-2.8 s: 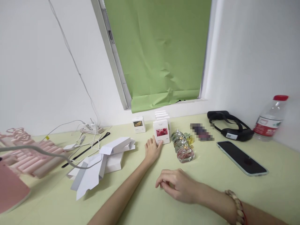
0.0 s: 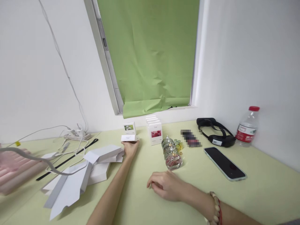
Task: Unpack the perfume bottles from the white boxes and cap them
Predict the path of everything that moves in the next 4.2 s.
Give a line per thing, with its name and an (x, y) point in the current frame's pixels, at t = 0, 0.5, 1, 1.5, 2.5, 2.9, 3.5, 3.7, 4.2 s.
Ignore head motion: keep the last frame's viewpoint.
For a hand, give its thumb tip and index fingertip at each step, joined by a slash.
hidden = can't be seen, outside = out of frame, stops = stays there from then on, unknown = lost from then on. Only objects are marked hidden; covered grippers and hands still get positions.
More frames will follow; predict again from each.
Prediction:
white perfume box with yellow picture: (129, 138) (130, 150) (147, 158) (148, 161) (149, 162) (149, 161) (149, 161) (149, 161) (147, 159)
left hand: (139, 140)/(127, 138) (139, 153)/(126, 145) (154, 166)/(148, 150) (157, 169)/(151, 155) (156, 169)/(154, 158) (156, 167)/(153, 157) (157, 166)/(155, 156) (157, 165)/(155, 155) (154, 163)/(151, 152)
right hand: (156, 186)/(149, 188) (154, 181)/(149, 168) (153, 178)/(155, 161) (156, 174)/(158, 162) (157, 178)/(160, 167) (157, 177)/(159, 163) (155, 191)/(160, 159) (155, 191)/(160, 159) (155, 193)/(154, 165)

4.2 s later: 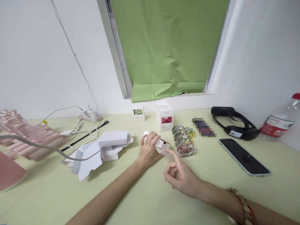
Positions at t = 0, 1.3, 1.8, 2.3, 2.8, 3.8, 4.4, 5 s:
white perfume box with yellow picture: (157, 143) (156, 145) (157, 147) (156, 148) (156, 152) (155, 158) (156, 158) (150, 153)
left hand: (164, 148)/(161, 137) (160, 149)/(164, 148) (169, 160)/(166, 158) (170, 163)/(168, 156) (170, 170)/(171, 148) (176, 173)/(173, 153) (178, 174)/(174, 155) (164, 169)/(170, 152)
right hand: (165, 176)/(164, 150) (168, 160)/(165, 147) (169, 156)/(170, 140) (169, 159)/(167, 162) (166, 159)/(167, 171) (169, 165)/(171, 161) (169, 163)/(174, 170) (168, 161)/(167, 158)

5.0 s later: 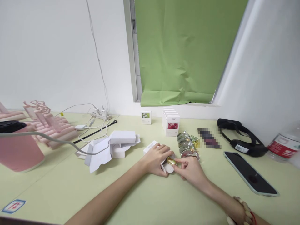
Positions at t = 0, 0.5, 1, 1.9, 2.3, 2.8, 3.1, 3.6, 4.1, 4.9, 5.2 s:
white perfume box with yellow picture: (157, 154) (153, 150) (152, 150) (153, 150) (153, 150) (152, 149) (150, 145) stops
clear glass perfume bottle: (166, 162) (164, 155) (164, 155) (168, 159) (172, 159) (175, 168) (176, 171) (173, 167) (174, 168) (177, 168) (177, 168)
gold perfume cap: (171, 161) (172, 159) (173, 158) (179, 160) (183, 161) (183, 161) (181, 159) (179, 157) (177, 158) (178, 155) (180, 154)
left hand: (168, 173)/(175, 156) (160, 163)/(169, 147) (159, 163)/(168, 147) (163, 167)/(170, 149) (161, 166)/(169, 148) (167, 158)/(165, 139) (163, 147)/(165, 139) (177, 171)/(176, 166) (176, 171)/(177, 167) (174, 164)/(176, 161) (175, 163)/(176, 161)
right hand: (173, 165)/(171, 162) (174, 162)/(173, 160) (175, 163)/(173, 158) (175, 162)/(179, 163) (178, 161)/(182, 162) (177, 162)/(178, 162) (177, 161)/(175, 154) (174, 161)/(176, 155) (175, 163)/(172, 153) (175, 160)/(174, 153) (176, 159)/(177, 151)

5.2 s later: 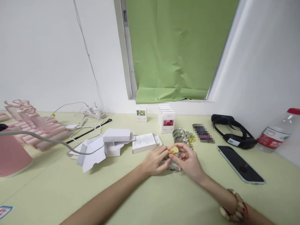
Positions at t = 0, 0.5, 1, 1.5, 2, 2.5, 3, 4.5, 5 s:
gold perfume cap: (174, 151) (174, 150) (175, 149) (175, 149) (175, 149) (178, 147) (196, 134) (199, 141) (201, 141)
left hand: (170, 160)/(171, 157) (169, 157)/(172, 154) (168, 155)/(172, 152) (168, 154)/(171, 151) (170, 155)/(171, 153) (171, 156)/(172, 153) (168, 155)/(171, 148) stops
right hand: (170, 155)/(172, 148) (171, 155)/(172, 148) (171, 154)/(172, 147) (171, 153)/(174, 148) (172, 152)/(172, 148) (175, 147)/(174, 143) (200, 132)/(199, 130) (193, 143)/(196, 142) (191, 145)/(194, 143)

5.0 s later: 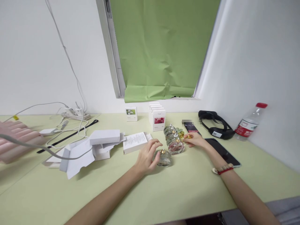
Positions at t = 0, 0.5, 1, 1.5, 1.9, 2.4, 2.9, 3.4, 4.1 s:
clear glass perfume bottle: (163, 159) (163, 158) (164, 158) (166, 158) (171, 157) (170, 163) (175, 162) (177, 161) (178, 156)
left hand: (158, 152)/(163, 147) (158, 153)/(163, 147) (161, 155)/(163, 146) (168, 159)/(165, 149) (170, 161)/(168, 149) (164, 168)/(174, 150) (173, 167)/(173, 155) (172, 164)/(169, 162) (175, 169)/(178, 162)
right hand: (182, 141)/(184, 138) (187, 134)/(188, 132) (185, 134)/(187, 133) (185, 143)/(185, 139) (185, 141)/(185, 140) (186, 138)/(185, 137) (184, 139)/(184, 139) (183, 140)/(184, 140) (185, 128)/(184, 130)

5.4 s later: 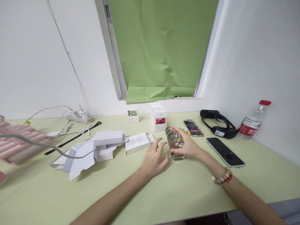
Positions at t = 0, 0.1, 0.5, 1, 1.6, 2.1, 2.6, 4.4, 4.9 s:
white perfume box with yellow picture: (138, 142) (138, 142) (139, 137) (147, 142) (151, 137) (154, 143) (150, 143) (142, 140) (148, 148)
white cardboard box insert: hidden hidden hidden hidden hidden (166, 145) (160, 139) (95, 148) (95, 148)
left hand: (167, 155)/(167, 144) (165, 152)/(163, 140) (151, 145)/(144, 133) (154, 145)/(150, 137) (153, 145)/(147, 128) (159, 149)/(158, 139) (154, 150)/(151, 135) (147, 139)/(138, 128) unknown
right hand: (172, 151)/(172, 127) (172, 152)/(171, 127) (173, 154)/(171, 129) (173, 152)/(171, 129) (174, 149)/(172, 130) (173, 141)/(173, 137) (174, 138)/(168, 136) (135, 122)/(133, 115) (149, 136)/(145, 129)

